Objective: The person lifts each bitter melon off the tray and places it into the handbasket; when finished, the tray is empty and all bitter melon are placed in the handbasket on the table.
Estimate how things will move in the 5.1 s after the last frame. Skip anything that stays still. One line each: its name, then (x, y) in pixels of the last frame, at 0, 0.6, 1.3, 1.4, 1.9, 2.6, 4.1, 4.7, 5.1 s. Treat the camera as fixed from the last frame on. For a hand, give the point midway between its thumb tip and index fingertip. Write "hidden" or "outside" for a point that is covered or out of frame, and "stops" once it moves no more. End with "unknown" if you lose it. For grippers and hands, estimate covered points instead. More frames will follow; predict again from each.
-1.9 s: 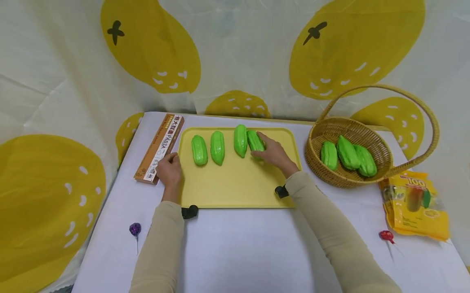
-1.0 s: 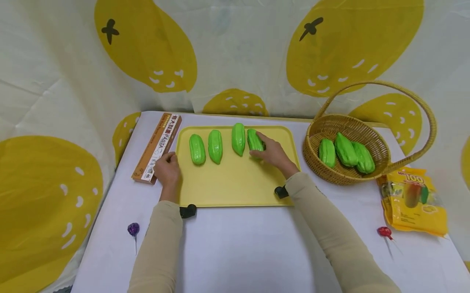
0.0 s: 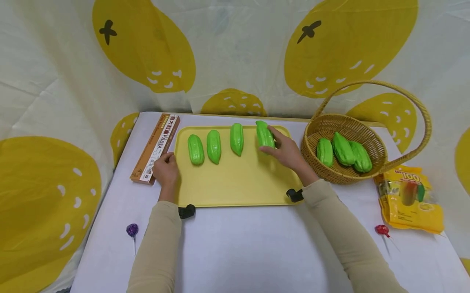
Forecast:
green bitter melon: (265, 137) (282, 134) (309, 134) (312, 134) (322, 137) (320, 141) (317, 144) stops
right hand: (269, 136) (286, 134) (316, 133) (319, 133) (329, 134) (325, 137) (323, 138) (323, 132) (309, 130)

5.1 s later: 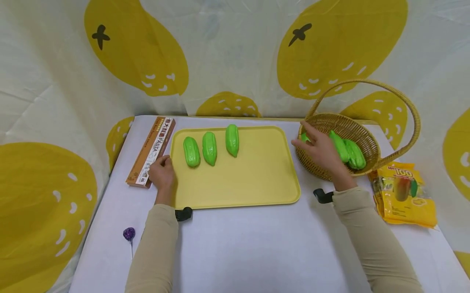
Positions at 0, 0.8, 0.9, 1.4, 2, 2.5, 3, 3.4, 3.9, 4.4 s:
green bitter melon: (232, 140) (232, 140) (232, 140) (232, 140) (232, 140) (232, 140) (232, 140) (233, 140) (236, 139) (245, 138)
right hand: (302, 130) (264, 133) (261, 132) (246, 134) (235, 138) (231, 139) (232, 141) (233, 140) (237, 141) (247, 141)

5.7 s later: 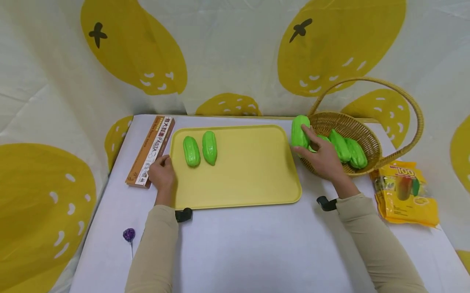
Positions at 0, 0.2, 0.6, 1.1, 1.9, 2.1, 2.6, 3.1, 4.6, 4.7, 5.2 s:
green bitter melon: (300, 134) (310, 135) (328, 137) (343, 140) (349, 142) stops
right hand: (304, 136) (315, 136) (332, 136) (348, 136) (357, 137) (357, 137) (359, 137) (358, 136) (268, 132) (261, 133) (232, 138)

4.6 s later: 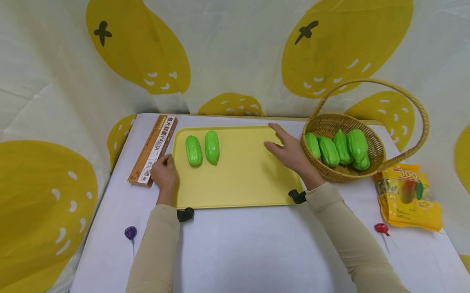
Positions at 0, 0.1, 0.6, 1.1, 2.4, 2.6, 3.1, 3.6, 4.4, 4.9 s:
green bitter melon: (211, 146) (211, 146) (211, 146) (211, 146) (212, 147) (214, 146) (218, 144) (224, 144) (251, 142) (278, 138)
right hand: (271, 132) (264, 133) (235, 138) (224, 144) (214, 146) (216, 145) (221, 145) (227, 146) (256, 142) (285, 137)

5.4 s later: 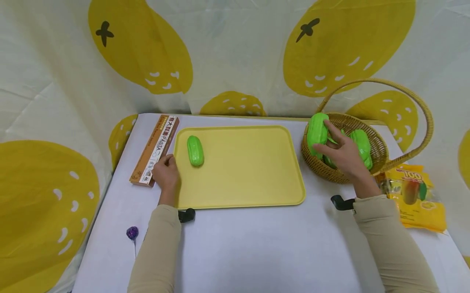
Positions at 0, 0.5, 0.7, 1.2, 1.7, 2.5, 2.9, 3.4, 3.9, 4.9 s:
green bitter melon: (317, 134) (338, 138) (339, 140) (342, 143) stops
right hand: (326, 132) (346, 135) (347, 138) (349, 141) (350, 141) (354, 139) (326, 133) (251, 150) (211, 149) (196, 153)

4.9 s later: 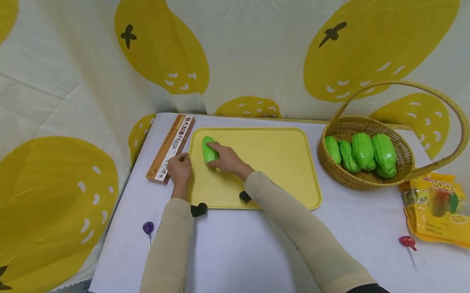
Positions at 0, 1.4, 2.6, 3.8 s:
green bitter melon: (210, 151) (234, 141) (337, 135) (344, 149)
right hand: (211, 153) (238, 145) (347, 134) (350, 147)

